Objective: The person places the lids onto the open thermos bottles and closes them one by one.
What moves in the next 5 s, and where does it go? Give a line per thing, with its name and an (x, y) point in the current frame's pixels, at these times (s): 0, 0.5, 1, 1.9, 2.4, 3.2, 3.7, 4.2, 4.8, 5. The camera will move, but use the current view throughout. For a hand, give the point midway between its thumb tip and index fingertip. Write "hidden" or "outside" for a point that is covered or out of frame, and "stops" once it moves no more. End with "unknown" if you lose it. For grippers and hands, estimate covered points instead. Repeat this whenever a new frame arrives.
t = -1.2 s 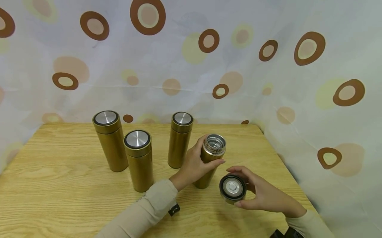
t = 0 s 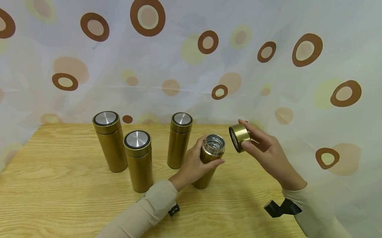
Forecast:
gold thermos lid with silver top: (239, 138) (224, 135) (217, 140) (216, 141) stops
right hand: (244, 131) (223, 135) (216, 140) (214, 141) (215, 140) (215, 143) (212, 141) (211, 142) (216, 148) (216, 148)

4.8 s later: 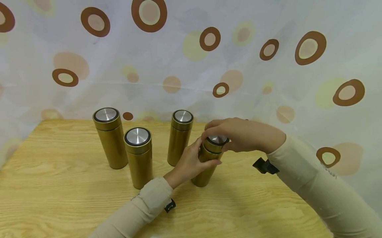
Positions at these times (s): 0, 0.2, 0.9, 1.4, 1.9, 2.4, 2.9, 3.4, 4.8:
right hand: (217, 146) (217, 146) (220, 146) (219, 146) (219, 146) (211, 141) (212, 139) stops

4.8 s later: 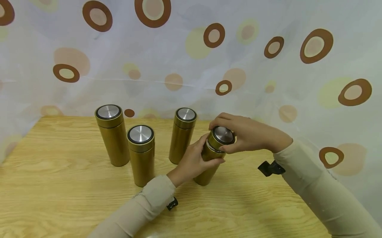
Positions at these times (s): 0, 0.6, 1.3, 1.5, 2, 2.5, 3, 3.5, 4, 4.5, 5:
right hand: (218, 138) (216, 137) (223, 138) (223, 139) (221, 139) (222, 138) (221, 137) (223, 142) (223, 139) (216, 131) (227, 142)

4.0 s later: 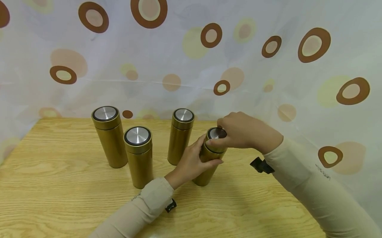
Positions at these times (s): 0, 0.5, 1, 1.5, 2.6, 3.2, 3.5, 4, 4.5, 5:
right hand: (221, 140) (213, 131) (225, 142) (219, 141) (217, 140) (222, 141) (220, 141) stops

